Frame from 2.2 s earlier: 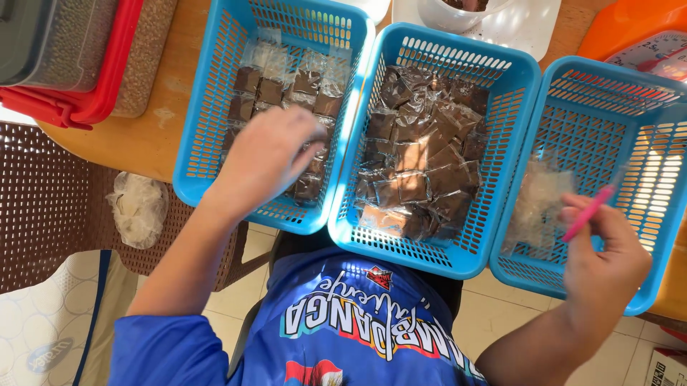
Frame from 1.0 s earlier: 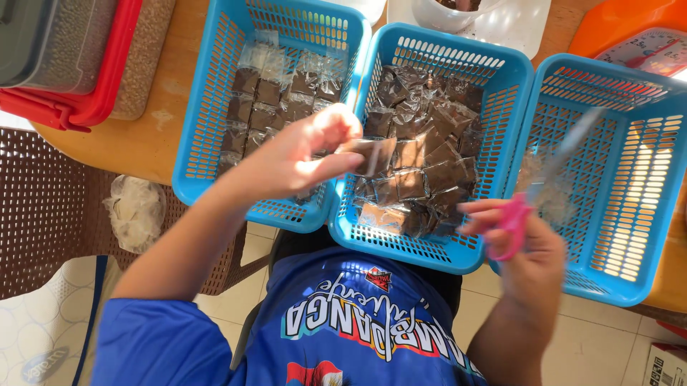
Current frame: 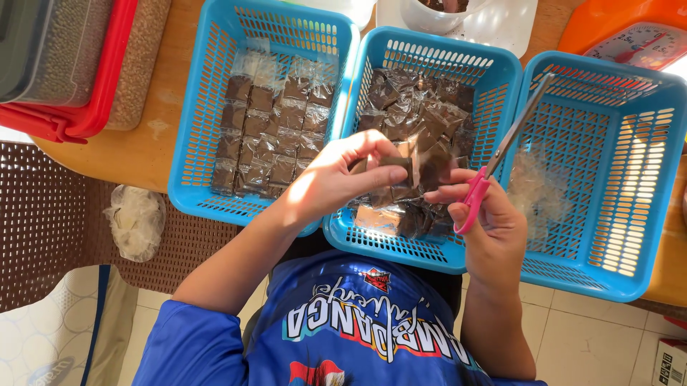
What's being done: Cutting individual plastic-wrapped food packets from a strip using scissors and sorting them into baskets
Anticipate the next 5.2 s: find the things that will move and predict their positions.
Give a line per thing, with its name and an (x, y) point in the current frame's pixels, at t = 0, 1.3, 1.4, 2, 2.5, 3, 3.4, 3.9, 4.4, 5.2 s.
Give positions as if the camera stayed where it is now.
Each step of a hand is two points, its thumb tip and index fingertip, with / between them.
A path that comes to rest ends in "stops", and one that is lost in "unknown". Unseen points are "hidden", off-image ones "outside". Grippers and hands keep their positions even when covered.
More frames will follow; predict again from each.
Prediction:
pink-handled scissors: (494, 163) (425, 199) (425, 199) (424, 198) (425, 198) (429, 194) (494, 184) (530, 175) (432, 207) (426, 198)
strip of wrapped brown packets: (406, 168) (402, 145) (402, 145) (388, 147) (391, 146) (392, 148) (414, 175) (424, 172) (397, 123) (410, 144)
left hand: (402, 174)/(397, 169) (404, 149)/(398, 152) (406, 149)/(399, 152) (411, 154)/(401, 157) (414, 151)/(404, 156) (415, 154)/(403, 161) (430, 172)/(430, 168) (415, 176)/(414, 168) (390, 123)/(389, 123) (403, 144)/(402, 142)
right hand: (452, 207)/(444, 195) (423, 253)/(416, 249) (422, 251)/(418, 248) (418, 242)/(423, 253) (419, 242)/(424, 252) (421, 236)/(427, 251) (441, 219)/(433, 195) (467, 210)/(459, 184) (425, 297)/(411, 244) (421, 251)/(418, 245)

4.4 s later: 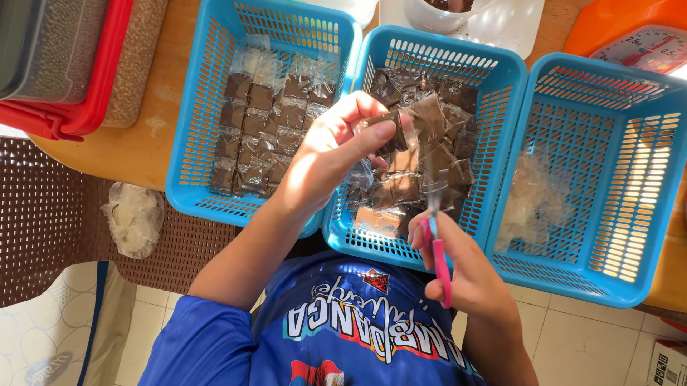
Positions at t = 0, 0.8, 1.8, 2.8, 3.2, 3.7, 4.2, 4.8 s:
pink-handled scissors: (434, 212) (427, 202) (428, 200) (498, 185) (521, 181) (419, 210) (428, 200) (429, 199)
strip of wrapped brown packets: (399, 127) (412, 148) (407, 149) (429, 183) (429, 171) (398, 117) (417, 143) (417, 141)
left hand: (392, 127)/(391, 126) (405, 149)/(404, 145) (415, 151)/(406, 149) (438, 185)/(443, 169) (424, 181)/(422, 173) (397, 123)/(394, 125) (417, 150)/(407, 149) (417, 149)/(409, 146)
right hand: (425, 304)/(412, 248) (421, 256)/(418, 249) (419, 247)/(423, 254) (453, 226)/(443, 199) (465, 223)/(455, 194) (412, 289)/(408, 247) (419, 255)/(416, 241) (420, 246)/(420, 249)

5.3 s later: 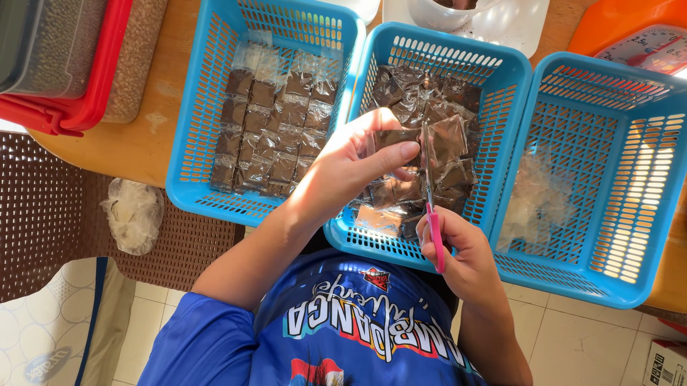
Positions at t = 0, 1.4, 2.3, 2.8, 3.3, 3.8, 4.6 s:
pink-handled scissors: (430, 197) (500, 194) (416, 223) (423, 208) (423, 198) (426, 201) (503, 198)
strip of wrapped brown packets: (406, 145) (427, 176) (427, 120) (434, 129) (434, 133) (435, 139) hidden
clear plastic offcut: hidden hidden hidden hidden hidden (407, 152) (422, 178)
left hand: (424, 152)/(413, 151) (435, 190)/(434, 172) (395, 125)/(400, 119) (401, 132)/(410, 130) (403, 136)/(411, 136) (410, 143)/(415, 145) (425, 161)/(431, 158)
right hand: (420, 244)/(425, 253) (449, 231)/(442, 201) (406, 300)/(404, 246) (412, 264)/(411, 244) (416, 245)/(416, 249) (415, 246)/(419, 253) (451, 232)/(438, 209)

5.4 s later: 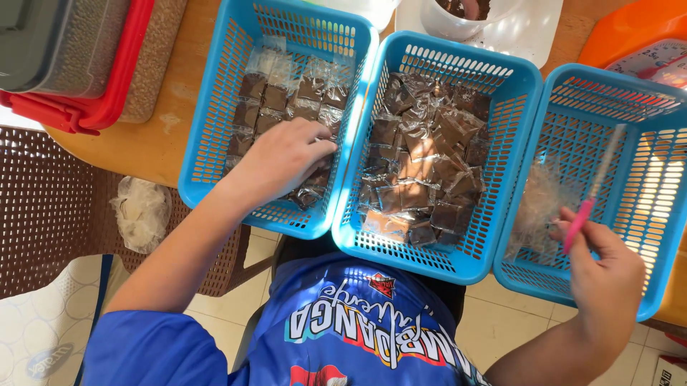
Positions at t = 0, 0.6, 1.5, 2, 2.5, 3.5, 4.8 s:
pink-handled scissors: (590, 197) (583, 189) (503, 179) (508, 168) (447, 217) (444, 203) (519, 204)
strip of wrapped brown packets: (325, 134) (312, 138) (441, 200) (446, 190) (430, 133) (440, 147) (443, 174)
left hand: (324, 162)/(330, 150) (305, 153)/(312, 138) (436, 214)/(417, 199) (432, 194)/(429, 183) (416, 134)/(407, 136) (429, 152)/(417, 152) (450, 178)/(450, 165)
right hand: (568, 225)/(560, 218) (574, 223)/(561, 212) (486, 230)/(454, 216) (483, 215)/(463, 205) (444, 299)/(424, 255) (439, 250)/(435, 256) (457, 235)/(443, 220)

